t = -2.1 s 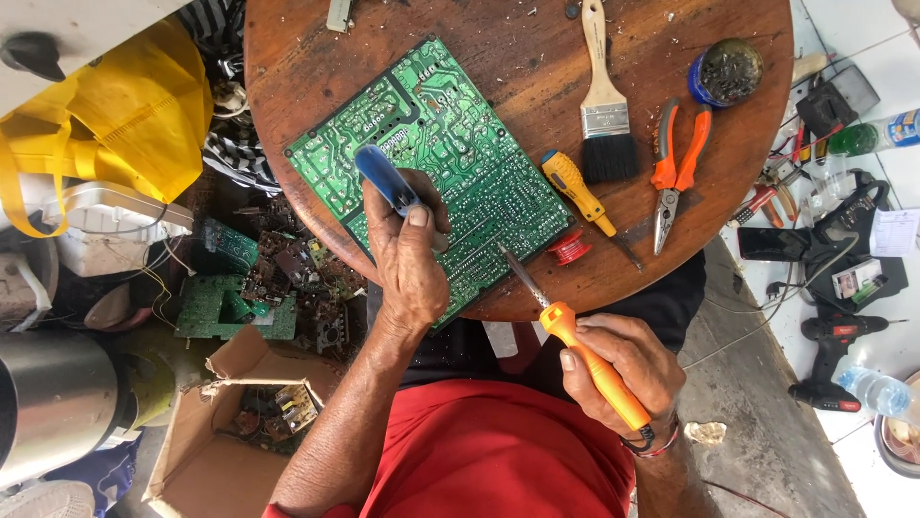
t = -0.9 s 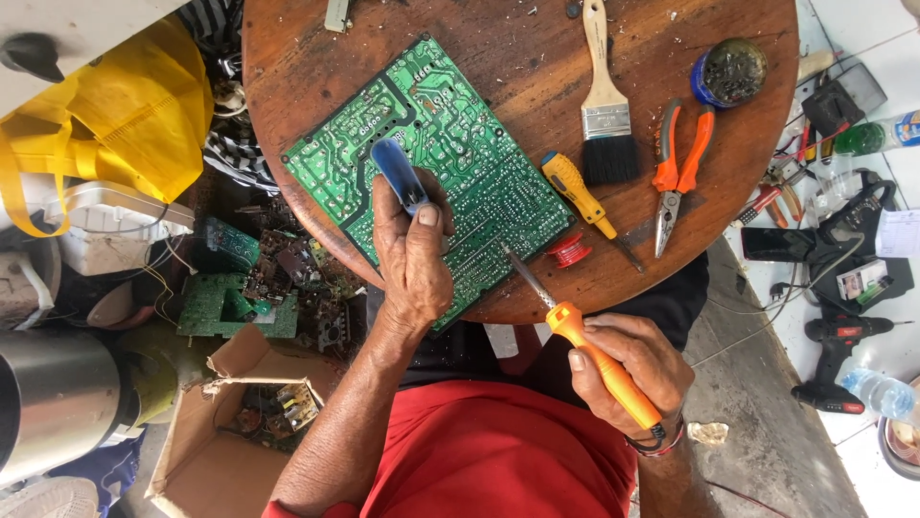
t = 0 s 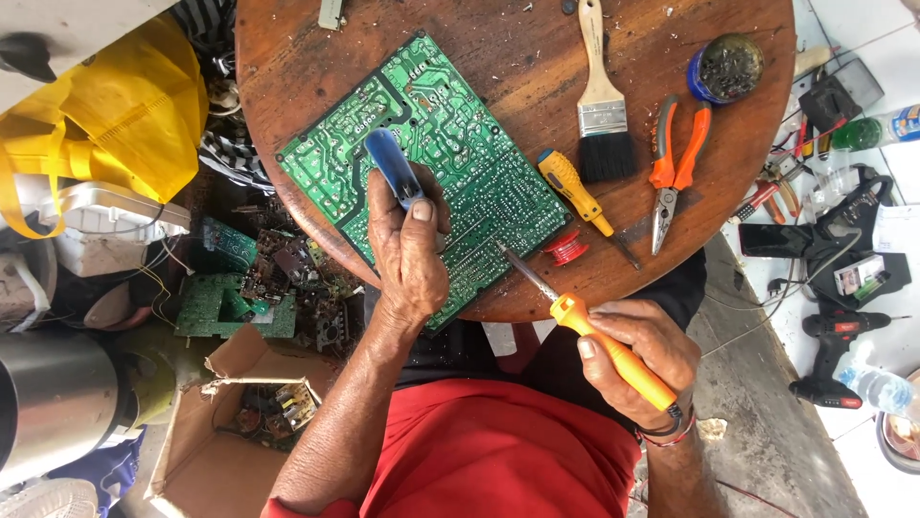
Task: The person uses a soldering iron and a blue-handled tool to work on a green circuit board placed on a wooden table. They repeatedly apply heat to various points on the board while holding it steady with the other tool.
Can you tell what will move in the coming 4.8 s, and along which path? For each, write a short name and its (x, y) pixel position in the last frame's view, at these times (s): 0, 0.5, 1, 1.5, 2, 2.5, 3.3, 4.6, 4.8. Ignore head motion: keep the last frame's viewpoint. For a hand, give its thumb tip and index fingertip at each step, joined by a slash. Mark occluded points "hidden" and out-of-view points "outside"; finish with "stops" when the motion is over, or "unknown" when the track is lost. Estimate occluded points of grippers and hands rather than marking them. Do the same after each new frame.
orange soldering iron: (592, 335) (593, 337) (595, 337) (608, 351) (594, 352) (587, 346) (582, 344) (571, 350) (573, 354)
blue desoldering pump: (404, 184) (430, 174) (459, 179) (382, 207) (387, 239) (379, 222) (362, 222) stops
left hand: (422, 201)/(429, 181) (448, 186)/(455, 163) (479, 196)/(482, 178) (355, 199)/(411, 200) (368, 234)/(388, 206) (374, 224)/(383, 200) (400, 214)/(349, 185) (391, 210)/(348, 176) (392, 209)/(349, 177)
right hand: (587, 336)/(597, 323) (585, 337)/(595, 325) (585, 338)/(596, 327) (600, 353)/(613, 340) (584, 354)/(598, 340) (578, 351)/(591, 335) (575, 349)/(587, 334) (563, 359)/(577, 342) (563, 364)/(578, 347)

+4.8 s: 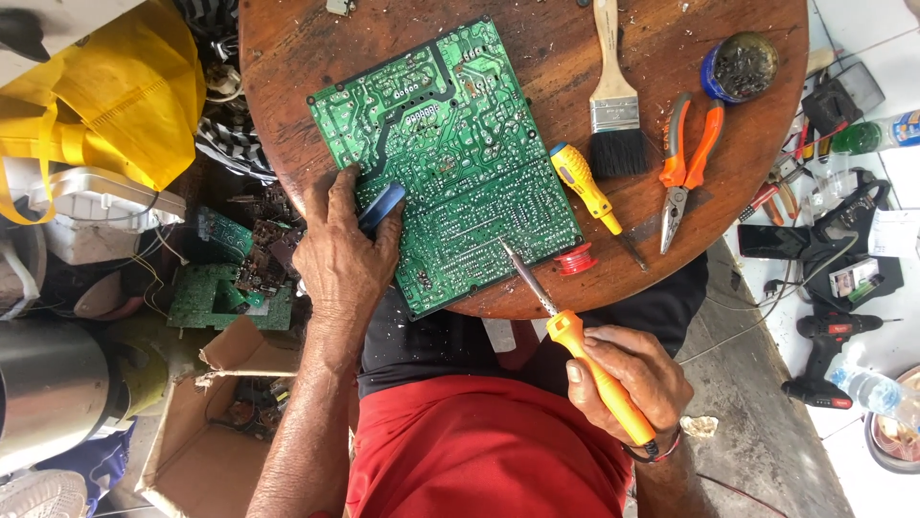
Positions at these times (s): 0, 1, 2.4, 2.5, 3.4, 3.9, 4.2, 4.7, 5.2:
orange soldering iron: (582, 353) (573, 355) (575, 354) (575, 353) (579, 350) (580, 349) (581, 349) (614, 366) (604, 372)
blue desoldering pump: (372, 216) (373, 217) (329, 187) (327, 187) (449, 176) (451, 179) (466, 187) (387, 216) (288, 305)
left hand: (398, 202)/(355, 168) (399, 202)/(356, 169) (321, 181)/(318, 173) (318, 181)/(314, 176) (470, 183)/(463, 154) (479, 194)/(466, 157) (488, 201)/(481, 171) (399, 214)/(421, 201) (209, 339)/(334, 303)
right hand: (572, 362)/(587, 345) (564, 363)/(580, 347) (564, 363)/(581, 345) (564, 363)/(581, 344) (573, 359)/(589, 343) (573, 359)/(588, 341) (573, 359)/(589, 341) (608, 373)/(623, 361) (599, 385)/(615, 369)

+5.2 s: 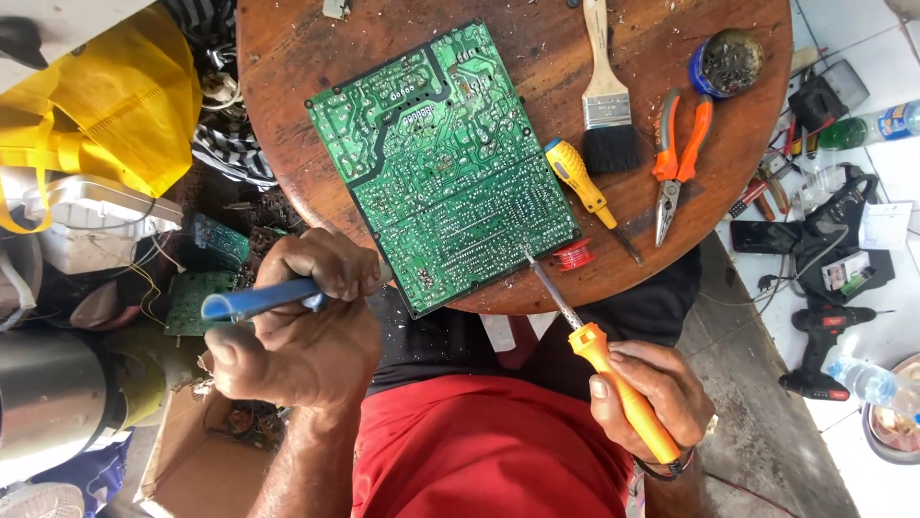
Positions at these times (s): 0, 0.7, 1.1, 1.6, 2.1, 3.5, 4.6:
orange soldering iron: (604, 363) (615, 353) (820, 182) (811, 117) (655, 323) (574, 349) (571, 347)
blue desoldering pump: (292, 295) (280, 286) (321, 272) (290, 275) (390, 303) (400, 312) (402, 312)
left hand: (215, 327)/(336, 295) (285, 283)/(270, 264) (353, 267)/(322, 247) (313, 293)/(304, 284) (421, 303)/(405, 301) (429, 304)/(415, 305) (430, 305)/(417, 303)
right hand: (599, 375)/(614, 359) (611, 366)/(630, 352) (817, 177)/(800, 179) (809, 120)/(817, 112) (653, 344)/(674, 317) (565, 363)/(578, 342) (560, 357)/(574, 340)

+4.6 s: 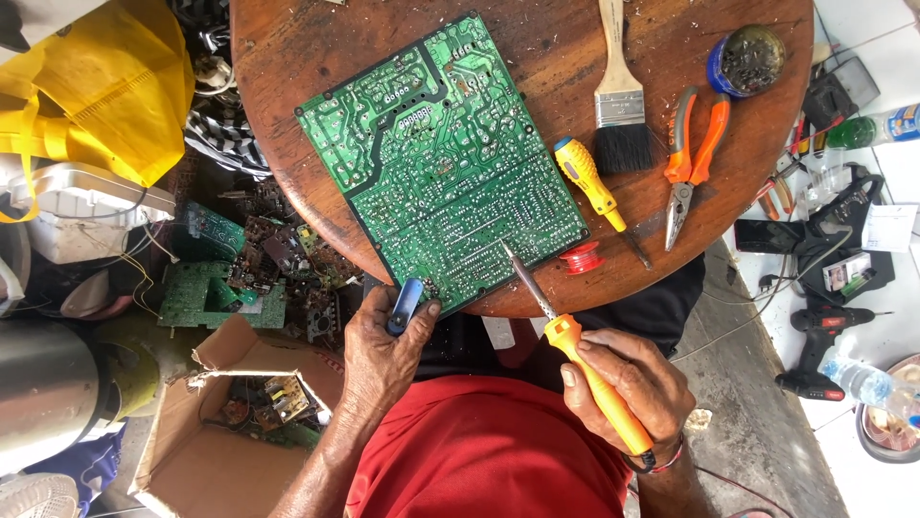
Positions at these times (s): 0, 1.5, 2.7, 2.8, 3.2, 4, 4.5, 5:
blue desoldering pump: (402, 312) (402, 311) (401, 311) (400, 312) (401, 312) (362, 234) (454, 190) (463, 190)
left hand: (432, 306)/(418, 303) (431, 306)/(415, 305) (431, 306)/(417, 300) (431, 306)/(416, 303) (430, 306)/(415, 304) (391, 256)/(366, 219) (483, 204)/(476, 178) (492, 210)/(491, 186)

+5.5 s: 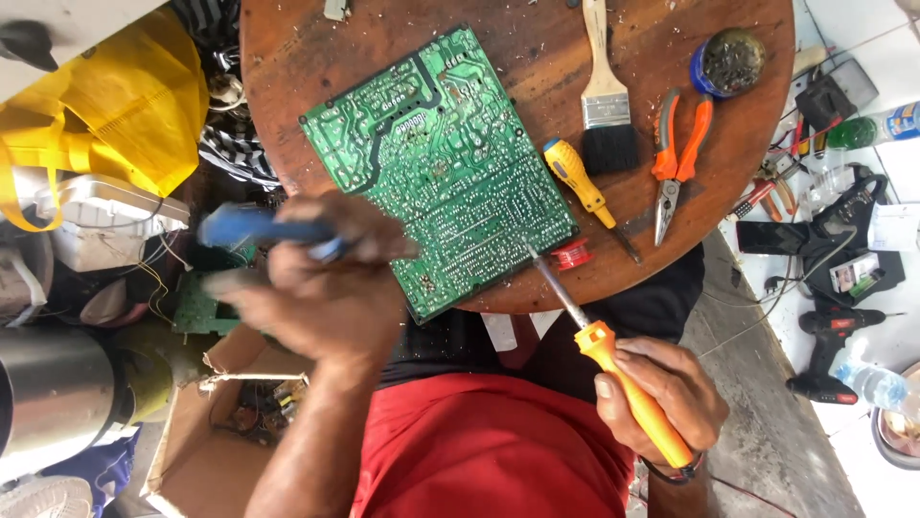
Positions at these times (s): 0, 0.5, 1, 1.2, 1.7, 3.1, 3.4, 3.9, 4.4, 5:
orange soldering iron: (611, 361) (604, 357) (583, 352) (578, 349) (570, 344) (571, 340) stops
blue desoldering pump: (309, 236) (252, 295) (263, 292) (243, 295) (303, 286) (295, 280) (295, 256) (406, 185) (419, 175) (440, 174)
left hand: (286, 240)/(339, 221) (183, 324)/(296, 296) (260, 286)/(246, 269) (247, 296)/(225, 275) (340, 277)/(321, 263) (330, 268)/(316, 253) (301, 262)/(301, 225) (418, 192)/(423, 165) (444, 185)/(440, 152) (465, 186)/(460, 153)
right hand: (604, 374)/(619, 357) (596, 371)/(613, 351) (574, 367)/(590, 346) (569, 363)/(584, 342) (559, 355)/(574, 336) (562, 351)/(574, 332) stops

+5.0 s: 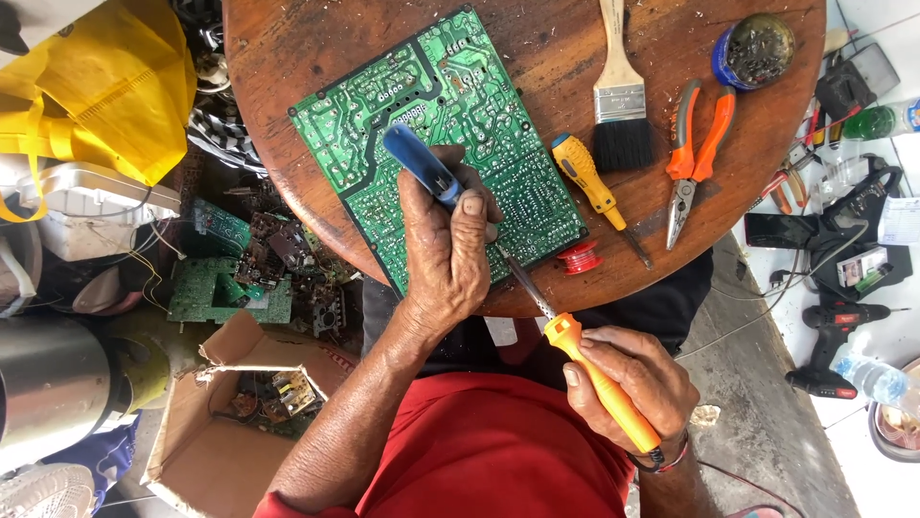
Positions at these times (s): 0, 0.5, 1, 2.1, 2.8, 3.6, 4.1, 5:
orange soldering iron: (581, 353) (584, 361) (588, 368) (579, 359) (577, 358) (583, 354) (614, 323) (605, 342)
blue desoldering pump: (441, 183) (454, 188) (289, 262) (399, 246) (350, 221) (373, 207) (382, 202) (382, 202)
left hand: (469, 197)/(463, 159) (478, 204)/(477, 179) (199, 287)/(331, 259) (400, 250)/(408, 224) (379, 239)/(382, 192) (395, 218)/(399, 181) (404, 211)/(406, 182) (402, 208)/(407, 181)
right hand: (569, 364)/(584, 345) (574, 371)/(589, 353) (576, 380)/(594, 361) (567, 371)/(582, 351) (567, 370)/(582, 351) (576, 366)/(589, 346) (618, 331)/(621, 319) (602, 348)/(613, 332)

